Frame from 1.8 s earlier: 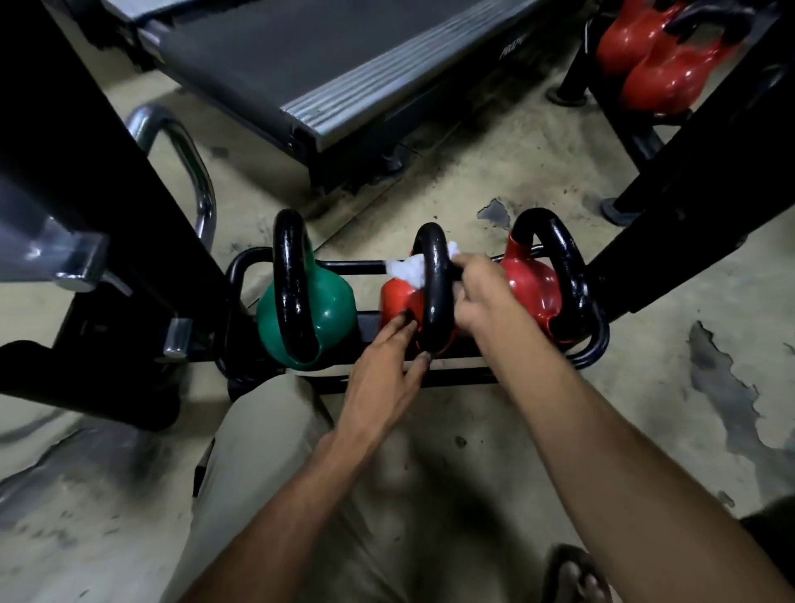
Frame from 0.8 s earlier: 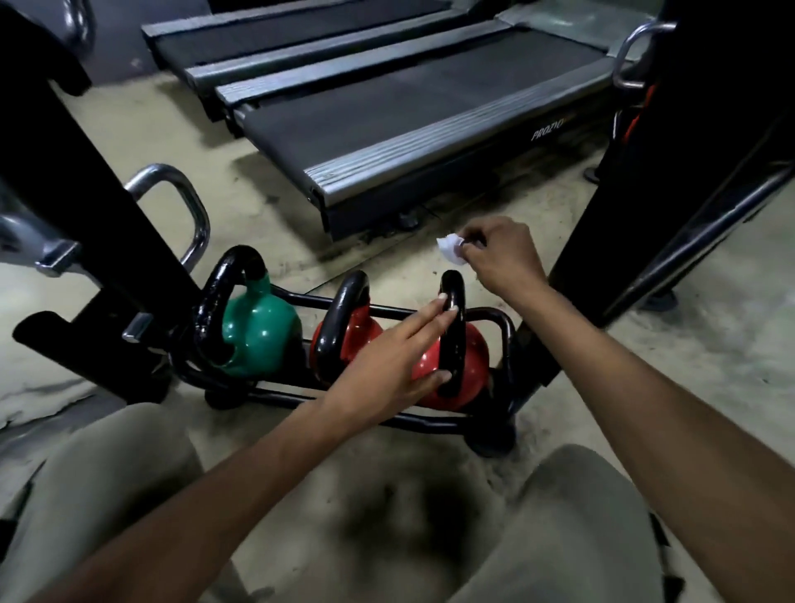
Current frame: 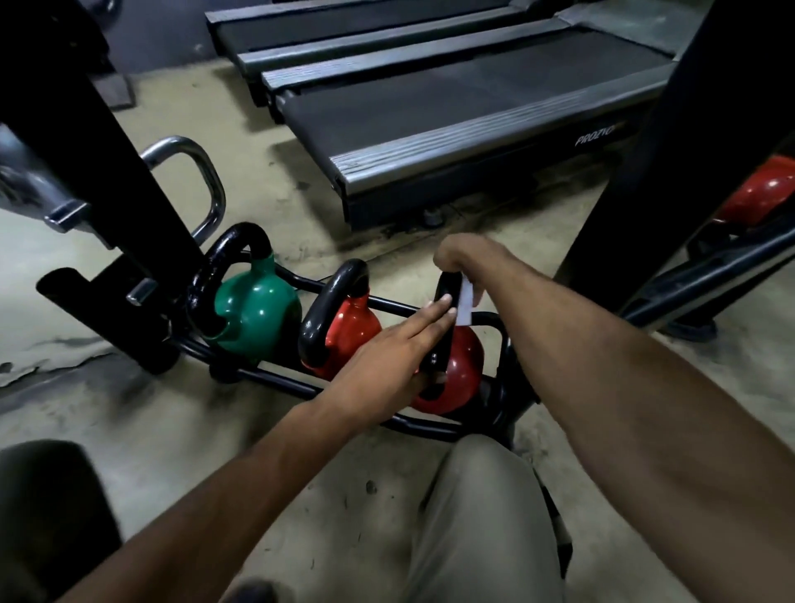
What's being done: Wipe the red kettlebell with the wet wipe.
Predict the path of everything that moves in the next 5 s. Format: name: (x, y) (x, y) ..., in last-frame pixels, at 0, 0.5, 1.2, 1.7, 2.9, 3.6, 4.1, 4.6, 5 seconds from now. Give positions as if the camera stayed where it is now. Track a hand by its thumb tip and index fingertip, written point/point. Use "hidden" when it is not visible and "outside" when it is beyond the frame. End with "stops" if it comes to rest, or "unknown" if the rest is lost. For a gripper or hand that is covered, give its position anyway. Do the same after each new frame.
white wet wipe: (465, 301) (433, 294) (442, 304) (448, 311) (435, 273) (435, 268) (434, 266) (434, 264) (434, 293)
left hand: (436, 373)/(455, 303) (440, 375)/(454, 305) (441, 377)/(440, 310) (436, 376)/(439, 309) (426, 394)/(438, 312) (433, 378)/(434, 311) (432, 375)/(434, 311) (432, 376)/(435, 312) (429, 385)/(432, 317)
right hand: (452, 259)/(454, 266) (464, 289)/(458, 286) (437, 276)/(436, 279) (458, 261)/(468, 270) (440, 266)/(452, 270) (440, 263)/(447, 266) (436, 266)/(441, 261) (440, 259)/(451, 268) (457, 285)/(455, 284)

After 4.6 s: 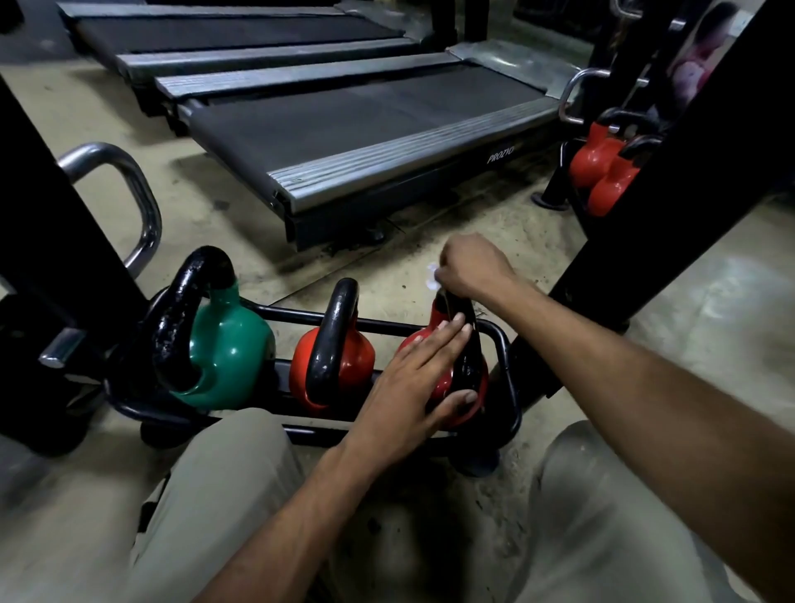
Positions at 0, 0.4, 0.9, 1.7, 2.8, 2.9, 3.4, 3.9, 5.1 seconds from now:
white wet wipe: (434, 276) (436, 305) (441, 293) (435, 300) (434, 299) (434, 298) (468, 300) (439, 307) (454, 310)
left hand: (471, 389)/(464, 323) (471, 399)/(463, 328) (468, 405)/(461, 341) (467, 410)/(459, 341) (468, 417)/(458, 351) (468, 420)/(460, 357) (466, 419)/(463, 366) (468, 421)/(464, 365) (465, 415)/(463, 367)
right hand: (438, 270)/(453, 277) (461, 294)/(456, 293) (450, 300)/(451, 307) (444, 304)/(449, 315) (442, 306)/(443, 302) (448, 316)/(457, 321) (479, 305)/(472, 303) (469, 321)/(455, 317) (468, 320)/(453, 308)

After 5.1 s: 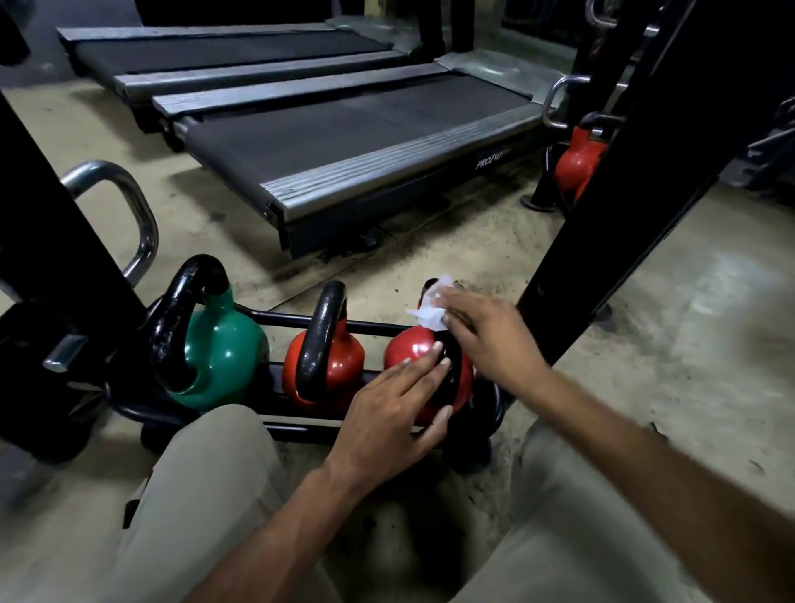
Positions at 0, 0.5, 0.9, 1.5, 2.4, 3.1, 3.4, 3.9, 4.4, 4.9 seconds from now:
white wet wipe: (434, 307) (451, 305) (424, 356) (463, 327) (417, 377) (474, 349) (415, 378) (431, 411) (472, 358) (471, 358)
left hand: (445, 405)/(443, 359) (444, 407)/(443, 360) (445, 418)/(449, 383) (438, 402)/(439, 368) (422, 414)/(426, 388) (428, 405)/(424, 374) (419, 407)/(418, 395) (414, 405)/(426, 378) (431, 407)/(425, 373) (433, 406)/(427, 373)
right hand: (447, 316)/(433, 305) (460, 323)/(445, 329) (418, 337)/(435, 336) (461, 338)/(448, 354) (422, 369)/(433, 364) (465, 364)/(460, 366) (433, 377)/(437, 370) (446, 396)/(445, 401) (459, 371)/(460, 358) (459, 374)/(454, 364)

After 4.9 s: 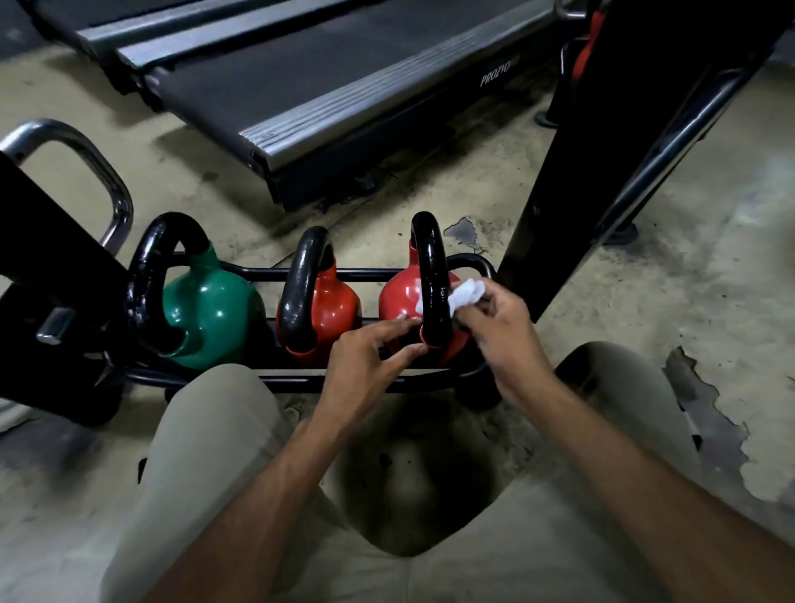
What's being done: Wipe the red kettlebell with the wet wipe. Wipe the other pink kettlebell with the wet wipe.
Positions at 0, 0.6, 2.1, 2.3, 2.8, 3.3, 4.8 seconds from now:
white wet wipe: (463, 295) (401, 313) (408, 237) (424, 253) hidden hidden hidden
left hand: (425, 349)/(419, 315) (424, 350)/(420, 329) (436, 327)/(433, 268) (435, 313)/(434, 289) unknown
right hand: (451, 313)/(445, 303) (412, 301)/(421, 293) (423, 251)/(420, 259) (440, 267)/(417, 264) unknown

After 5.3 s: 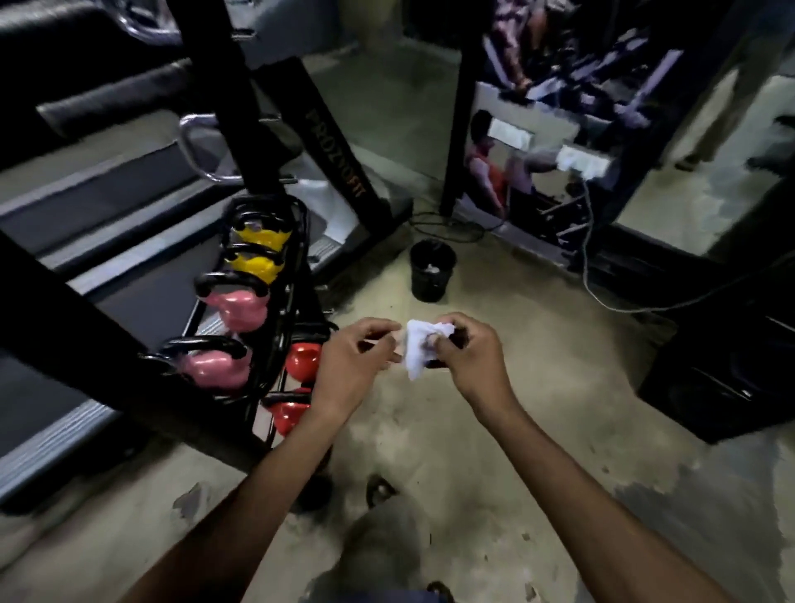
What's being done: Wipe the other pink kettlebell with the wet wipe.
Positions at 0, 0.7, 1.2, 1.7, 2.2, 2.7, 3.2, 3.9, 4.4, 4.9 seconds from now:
white wet wipe: (425, 344) (257, 283) (142, 341) (157, 340) (172, 338) (177, 345) (182, 352) (163, 342) (169, 342) (185, 354)
left hand: (397, 334)/(398, 327) (241, 296)/(242, 296) (234, 352)/(186, 341) (235, 362)/(184, 335) (237, 352)/(187, 335) (242, 347)/(190, 334) (243, 347)/(225, 352) (240, 357)/(224, 354) (249, 364)/(202, 348) (270, 361)/(222, 338)
right hand: (435, 339)/(431, 338) (262, 276)/(252, 274) (147, 338)/(152, 340) (149, 356)/(153, 348) (166, 342)/(166, 338) (154, 356)/(157, 364) (183, 340)/(172, 337) (166, 337)/(161, 340) (175, 338)/(170, 340) (178, 340)/(178, 349)

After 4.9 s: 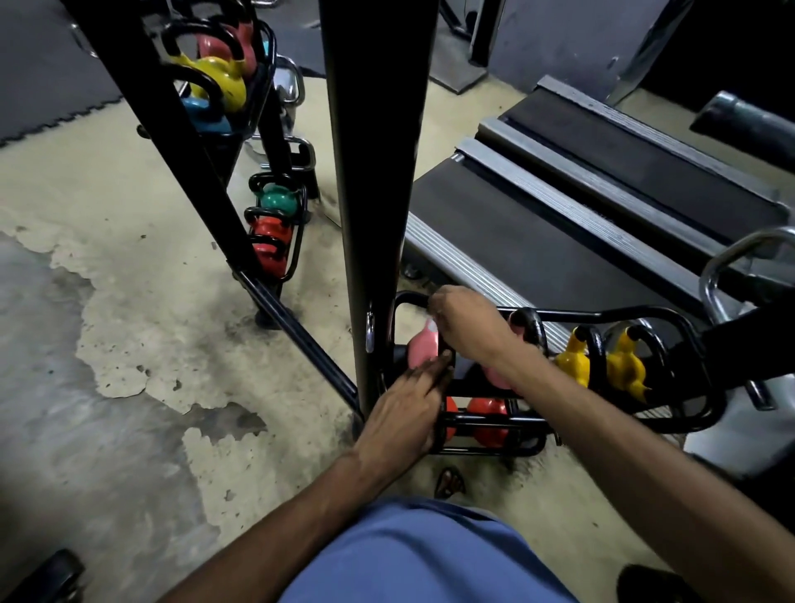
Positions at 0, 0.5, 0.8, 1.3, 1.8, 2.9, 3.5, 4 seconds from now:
white wet wipe: (431, 326) (429, 330) (431, 328) (435, 325) (434, 329) (443, 336) (440, 341) (443, 347)
left hand: (425, 421)/(447, 363) (429, 411)/(444, 370) (415, 425)/(429, 389) (417, 421)/(441, 374) (430, 414)/(446, 369) (412, 437)/(437, 382) (416, 435)/(434, 390) (413, 442)/(435, 388)
right hand: (445, 317)/(436, 318) (447, 318)/(432, 317) (435, 318)/(431, 315) (449, 325)/(443, 315) (447, 322)/(440, 320) (451, 332)/(449, 325) (449, 339)/(446, 331) (450, 342)/(448, 337)

